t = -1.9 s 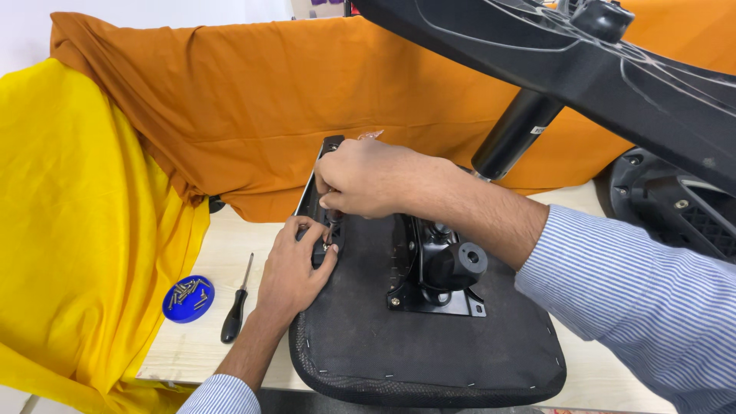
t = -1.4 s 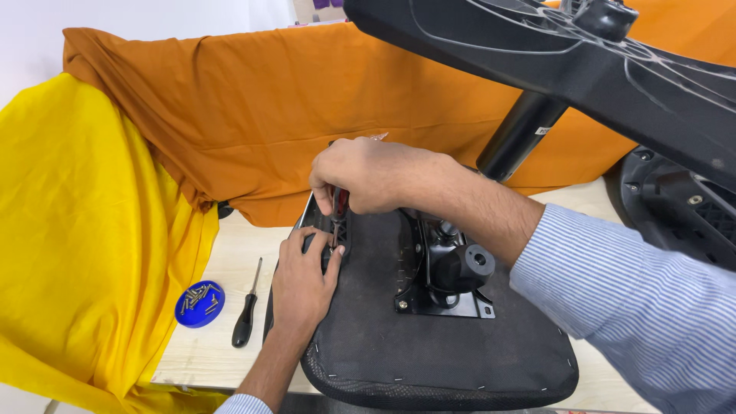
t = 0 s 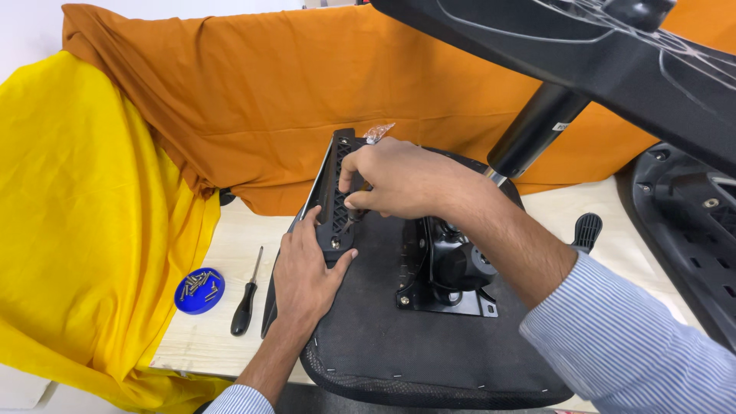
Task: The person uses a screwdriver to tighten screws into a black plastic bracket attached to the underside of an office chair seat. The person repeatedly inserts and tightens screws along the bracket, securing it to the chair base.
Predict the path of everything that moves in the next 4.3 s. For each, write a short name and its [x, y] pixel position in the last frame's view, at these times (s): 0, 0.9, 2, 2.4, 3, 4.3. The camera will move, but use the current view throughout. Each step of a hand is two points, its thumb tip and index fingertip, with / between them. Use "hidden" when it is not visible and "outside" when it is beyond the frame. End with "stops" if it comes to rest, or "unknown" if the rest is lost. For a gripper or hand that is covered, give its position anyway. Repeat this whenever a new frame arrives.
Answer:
red and black screwdriver with silver cap: [357, 200] [351, 206] [355, 191] [349, 201] [354, 199] [350, 183]
left hand: [357, 253]/[312, 208] [341, 246]/[329, 234] [375, 187]/[364, 165] [376, 194]/[349, 178] [378, 190]/[366, 188] [361, 193]/[345, 174]
right hand: [353, 203]/[357, 193] [351, 196]/[361, 184] [343, 214]/[361, 212] [346, 233]/[356, 229] [360, 236]/[364, 241] [348, 178]/[364, 175]

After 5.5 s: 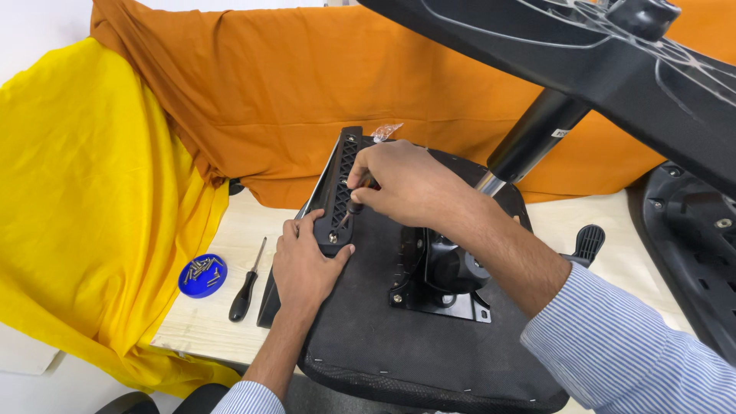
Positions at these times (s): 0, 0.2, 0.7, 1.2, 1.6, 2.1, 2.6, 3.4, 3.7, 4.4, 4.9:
red and black screwdriver with silver cap: [359, 198] [361, 194] [357, 195] [361, 185] [355, 165] [359, 169] [367, 174] [349, 184] [353, 192] [345, 185] [340, 190]
left hand: [350, 252]/[316, 215] [351, 251]/[317, 214] [349, 250]/[316, 217] [343, 230]/[332, 181] [371, 149]/[375, 144] [391, 160]/[373, 152] [387, 169]/[355, 147] [347, 238]/[341, 227] [340, 238]/[331, 228] [336, 239]/[330, 227] [334, 241]/[333, 230]
right hand: [360, 199]/[366, 194] [364, 199]/[357, 183] [354, 194]/[363, 184] [356, 198]/[361, 168] [360, 193]/[360, 197] [359, 206]/[364, 201] [375, 180]/[360, 167] [350, 181]/[353, 173] [366, 205]/[347, 204] [339, 197]/[332, 188] [334, 190]/[344, 183]

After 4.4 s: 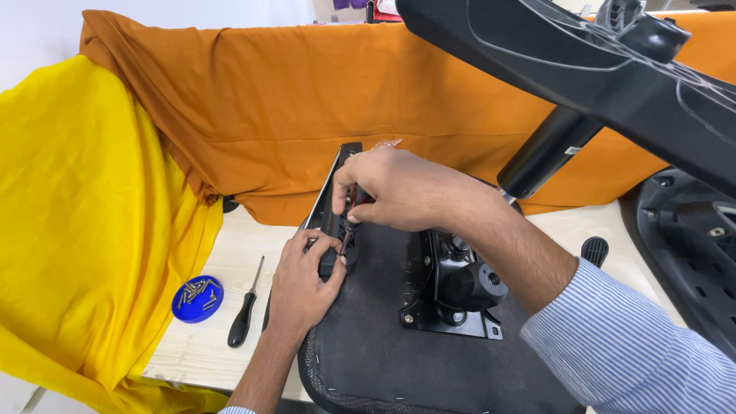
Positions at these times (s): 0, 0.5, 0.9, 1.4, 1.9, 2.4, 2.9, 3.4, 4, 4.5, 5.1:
red and black screwdriver with silver cap: [357, 207] [351, 211] [352, 210] [363, 214] [363, 213] [359, 218] [365, 214] [369, 209] [356, 186] [361, 195] [364, 199]
left hand: [342, 260]/[336, 247] [339, 261]/[338, 250] [341, 261]/[336, 253] [345, 261]/[337, 252] [357, 274]/[318, 237] [359, 273]/[319, 236] [357, 275]/[320, 237] [343, 259]/[333, 249] [358, 193]/[368, 156] [388, 184]/[368, 176] [380, 183]/[391, 183]
right hand: [352, 219]/[343, 209] [346, 212]/[354, 204] [351, 220]/[334, 203] [358, 201]/[365, 197] [366, 224]/[346, 203] [357, 215]/[358, 201] [359, 219]/[360, 191] [375, 214]/[361, 195] [359, 205]/[360, 187] [346, 261]/[356, 261] [346, 254]/[356, 258]

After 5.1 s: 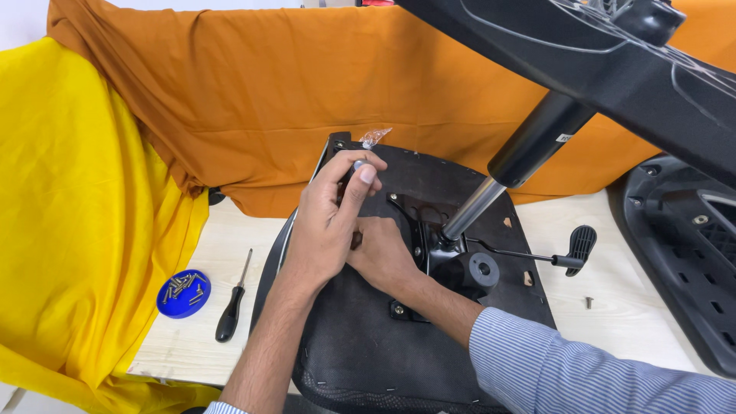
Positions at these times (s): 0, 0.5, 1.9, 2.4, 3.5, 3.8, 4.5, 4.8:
red and black screwdriver with silver cap: [354, 186] [353, 184] [363, 189] [355, 197] [344, 196] [339, 192] [344, 202] [350, 177]
left hand: [371, 169]/[382, 169] [379, 169]/[365, 172] [339, 245]/[328, 233] [331, 247]/[322, 240] [336, 247]/[322, 243] [335, 246]/[321, 241] [339, 242]/[321, 243] [351, 252]/[320, 213]
right hand: [337, 243]/[347, 247] [338, 247]/[348, 250] [358, 174]/[371, 185] [349, 179]/[378, 194] [330, 172]/[334, 162] [328, 171]/[327, 163] [339, 205]/[330, 188] [342, 186]/[336, 156]

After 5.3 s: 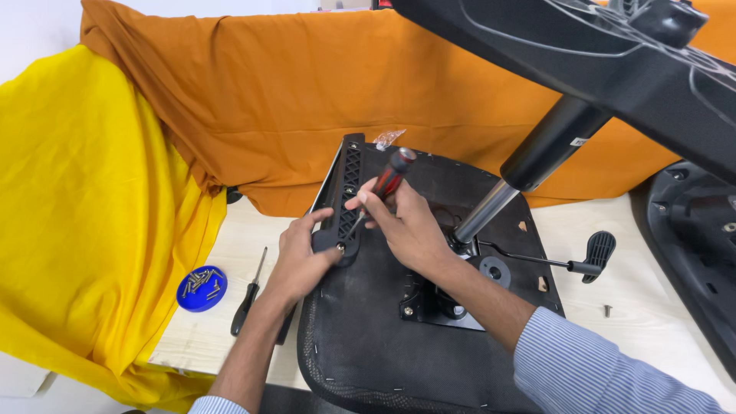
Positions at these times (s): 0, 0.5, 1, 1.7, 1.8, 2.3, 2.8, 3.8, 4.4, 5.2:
red and black screwdriver with silver cap: [385, 184] [399, 192] [358, 176] [363, 188] [370, 191] [363, 192] [359, 203] [356, 197] [368, 199] [363, 187]
left hand: [342, 249]/[330, 210] [422, 171]/[438, 157] [379, 172]/[376, 154] [372, 192]/[358, 166] [373, 194]/[356, 166] [351, 234]/[346, 227] [346, 241]/[334, 234] [346, 243]/[333, 237] [342, 244]/[334, 234] [341, 239]/[336, 227]
right hand: [363, 189]/[363, 191] [377, 232]/[372, 223] [378, 195]/[370, 166] [360, 196]/[370, 156] [359, 197]/[362, 167] [362, 194]/[354, 182] [364, 199]/[361, 194] [358, 203]/[343, 195] [377, 205]/[359, 197] [358, 189]/[364, 156]

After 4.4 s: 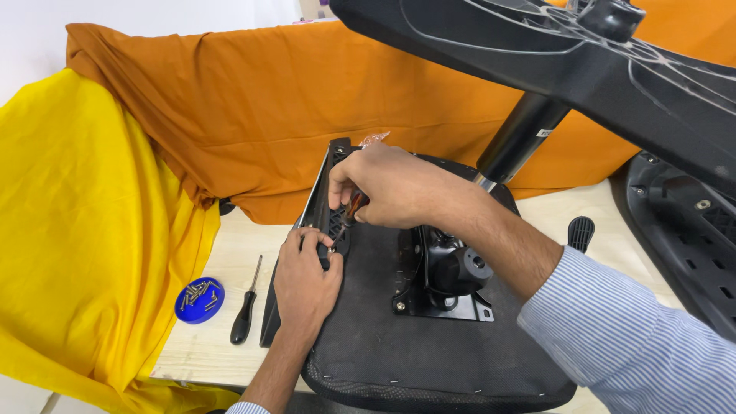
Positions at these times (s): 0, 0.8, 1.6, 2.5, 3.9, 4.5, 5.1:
red and black screwdriver with silver cap: [353, 207] [348, 196] [375, 195] [366, 185] [350, 202] [353, 195] [377, 197]
left hand: [334, 254]/[326, 244] [332, 248]/[327, 237] [393, 197]/[381, 178] [380, 186]/[368, 161] [337, 257]/[329, 249] [336, 235]/[332, 218] [374, 166]/[395, 152]
right hand: [362, 213]/[344, 206] [343, 199]/[347, 167] [346, 234]/[354, 223] [382, 200]/[372, 211] [347, 201]/[356, 188] [347, 201]/[353, 180] [369, 217]/[369, 212]

